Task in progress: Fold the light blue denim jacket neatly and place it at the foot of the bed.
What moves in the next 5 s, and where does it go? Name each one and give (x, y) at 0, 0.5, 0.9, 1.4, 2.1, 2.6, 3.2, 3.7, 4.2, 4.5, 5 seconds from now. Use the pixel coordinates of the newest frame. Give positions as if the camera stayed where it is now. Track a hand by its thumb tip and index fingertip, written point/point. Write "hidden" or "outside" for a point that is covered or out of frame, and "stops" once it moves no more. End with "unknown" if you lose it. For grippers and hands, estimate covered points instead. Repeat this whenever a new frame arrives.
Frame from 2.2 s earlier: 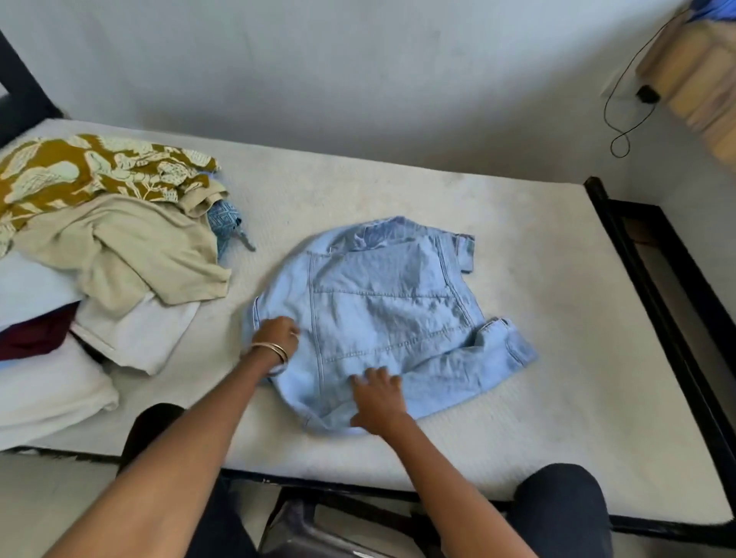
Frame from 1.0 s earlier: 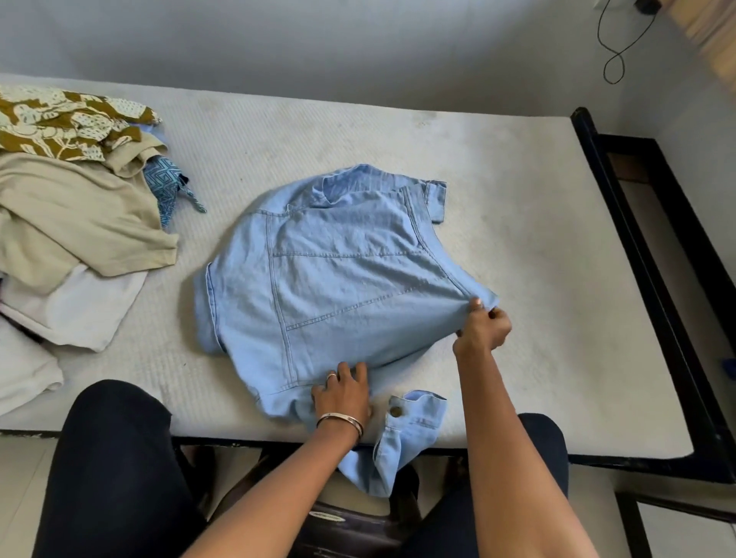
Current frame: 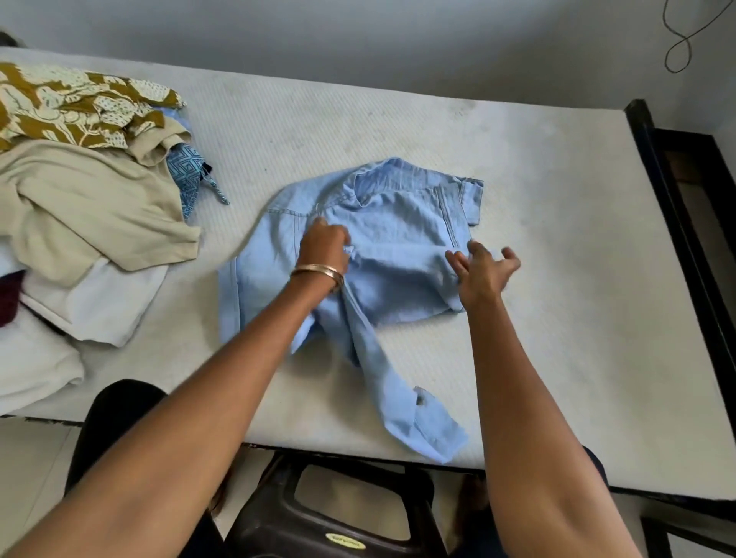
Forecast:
left hand: (340, 250)/(344, 239) (289, 309)/(277, 294) (250, 290)/(252, 291) (263, 285)/(263, 282) (253, 284)/(260, 288) (369, 262)/(362, 246) (363, 247)/(355, 250) (326, 281)/(305, 268) (290, 310)/(281, 280) (275, 294)/(267, 284) (271, 291)/(265, 279)
right hand: (465, 250)/(493, 248) (381, 353)/(401, 349) (409, 318)/(408, 322) (471, 258)/(479, 259) (464, 253)/(483, 259) (467, 234)/(475, 237) (475, 264)/(488, 256) (453, 264)/(477, 241) (403, 279)/(416, 289) (394, 332)/(409, 332) (444, 249)/(450, 251)

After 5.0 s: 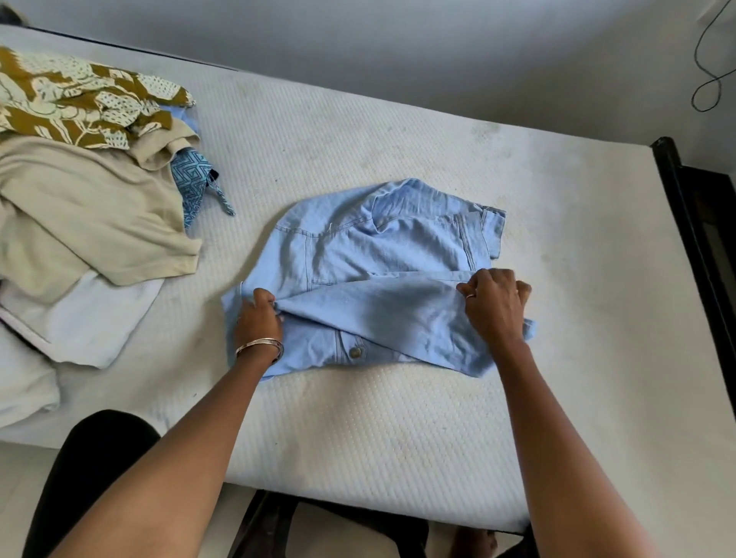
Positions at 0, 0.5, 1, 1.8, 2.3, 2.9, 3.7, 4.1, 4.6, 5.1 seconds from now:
left hand: (273, 316)/(268, 302) (313, 331)/(328, 315) (363, 349)/(374, 322) (367, 271)/(372, 257) (430, 329)/(426, 289) (479, 339)/(486, 296) (485, 315)/(482, 291) (461, 301)/(444, 295) (446, 303)/(438, 278) (418, 343)/(416, 314)
right hand: (464, 286)/(471, 289) (464, 309)/(478, 300) (492, 283)/(507, 286) (495, 299)/(519, 291) (531, 291)/(574, 296) (531, 300)/(546, 317) (544, 292)/(550, 268) (503, 309)/(513, 309) (510, 310)/(525, 292) (459, 321)/(469, 291)

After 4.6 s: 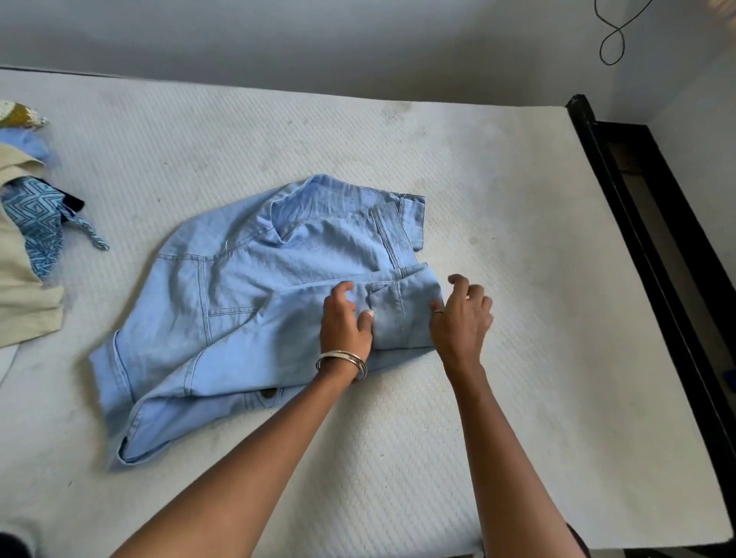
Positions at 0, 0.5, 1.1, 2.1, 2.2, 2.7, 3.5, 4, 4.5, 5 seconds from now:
light blue denim jacket: (276, 305) (282, 303) (279, 304) (275, 300) (274, 299) (278, 298) (281, 297) (291, 312) (286, 308) (283, 310)
left hand: (367, 311)/(353, 285) (342, 364)/(339, 329) (138, 425)/(122, 436) (241, 363)/(218, 355) (242, 365)/(227, 358) (251, 352)/(243, 337) (251, 364)/(262, 336) (265, 379)/(261, 357) (248, 363)/(246, 347) (300, 370)/(289, 337)
right hand: (438, 307)/(452, 284) (387, 328)/(393, 292) (225, 443)/(224, 387) (418, 314)/(451, 303) (416, 314)/(444, 298) (408, 295)/(424, 289) (409, 310)/(423, 275) (433, 301)/(441, 304) (433, 291)/(442, 298) (407, 294)/(422, 293)

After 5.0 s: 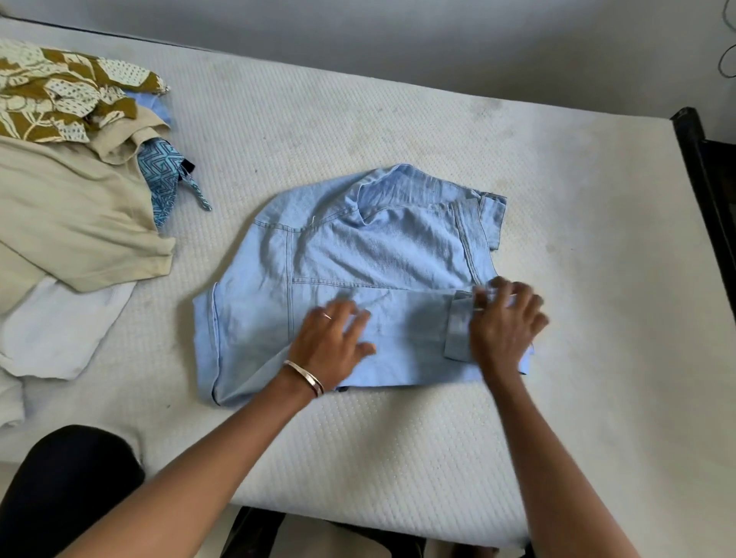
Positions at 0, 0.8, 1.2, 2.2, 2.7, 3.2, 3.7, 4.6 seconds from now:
light blue denim jacket: (362, 288) (364, 289) (356, 295) (360, 325) (351, 323) (355, 330) (351, 330) (359, 325)
left hand: (374, 346)/(365, 313) (352, 217)/(375, 191) (315, 193)/(311, 180) (341, 336)/(362, 344) (268, 279)/(279, 261) (248, 296)/(269, 287) (271, 334)/(293, 296) (284, 293)/(285, 289)
right hand: (483, 291)/(497, 293) (435, 229)/(420, 191) (458, 220)/(460, 206) (396, 245)/(405, 265) (432, 238)/(429, 236) (373, 382)/(367, 330) (431, 317)/(418, 263) (513, 253)/(514, 238)

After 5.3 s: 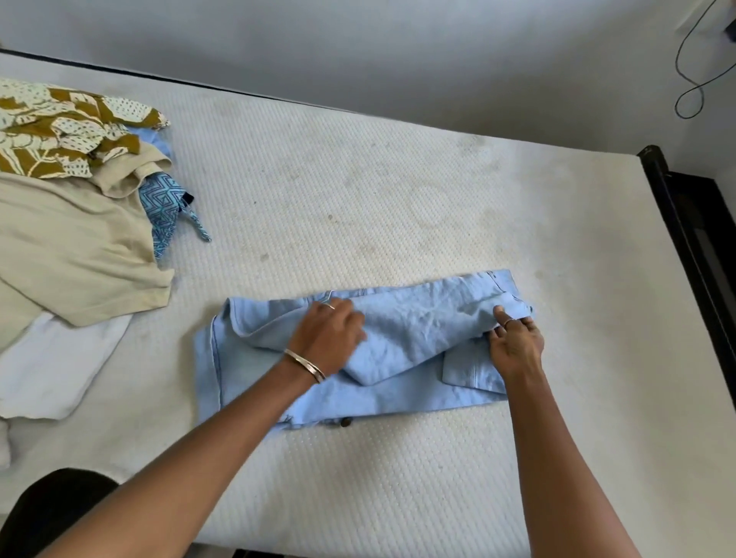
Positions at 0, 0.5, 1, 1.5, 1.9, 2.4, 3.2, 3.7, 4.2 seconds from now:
light blue denim jacket: (362, 354) (358, 354) (362, 356) (358, 354) (354, 357) (357, 358) (357, 357) (314, 362) (278, 368)
left hand: (359, 340)/(357, 324) (400, 365)/(391, 312) (403, 343)/(398, 304) (398, 354)/(441, 313) (391, 359)/(446, 328) (383, 368)/(402, 340) (460, 317)/(458, 330) (394, 327)/(383, 325) (232, 363)/(226, 353)
right hand: (494, 314)/(508, 310) (477, 311)/(480, 329) (498, 323)/(509, 328) (538, 306)/(548, 306) (495, 329)/(468, 295) (456, 323)/(469, 300) (474, 326)/(492, 324) (448, 343)/(435, 338) (317, 361)/(325, 326)

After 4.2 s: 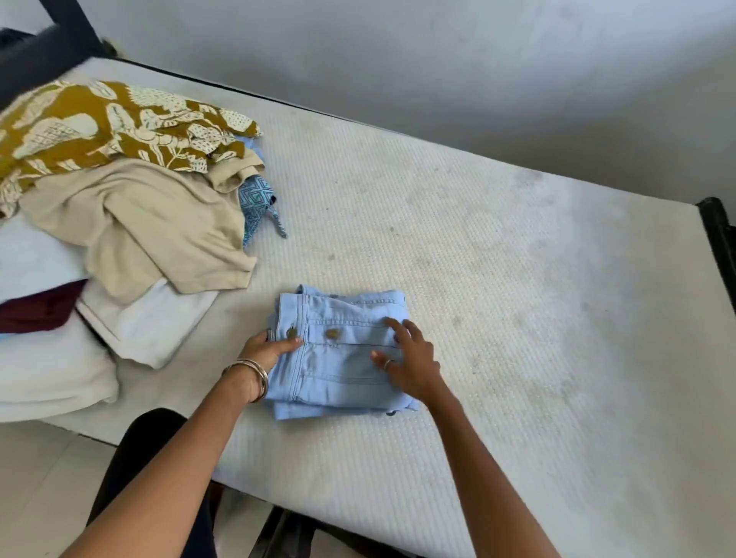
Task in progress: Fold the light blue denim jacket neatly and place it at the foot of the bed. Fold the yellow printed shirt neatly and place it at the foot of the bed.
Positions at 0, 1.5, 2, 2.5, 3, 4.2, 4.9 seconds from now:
light blue denim jacket: (340, 353) (380, 283) (403, 381) (399, 381) (488, 411) outside hidden
left hand: (304, 343)/(296, 334) (325, 263)/(377, 294) (372, 379)/(358, 380) (356, 359)/(352, 380) (472, 401)/(465, 389) (618, 517)/(614, 496) (188, 328)/(205, 322)
right hand: (376, 352)/(385, 323) (389, 293)/(398, 259) (400, 483)/(386, 446) (438, 382)/(445, 391) (542, 440)/(542, 420) outside (327, 341)/(316, 335)

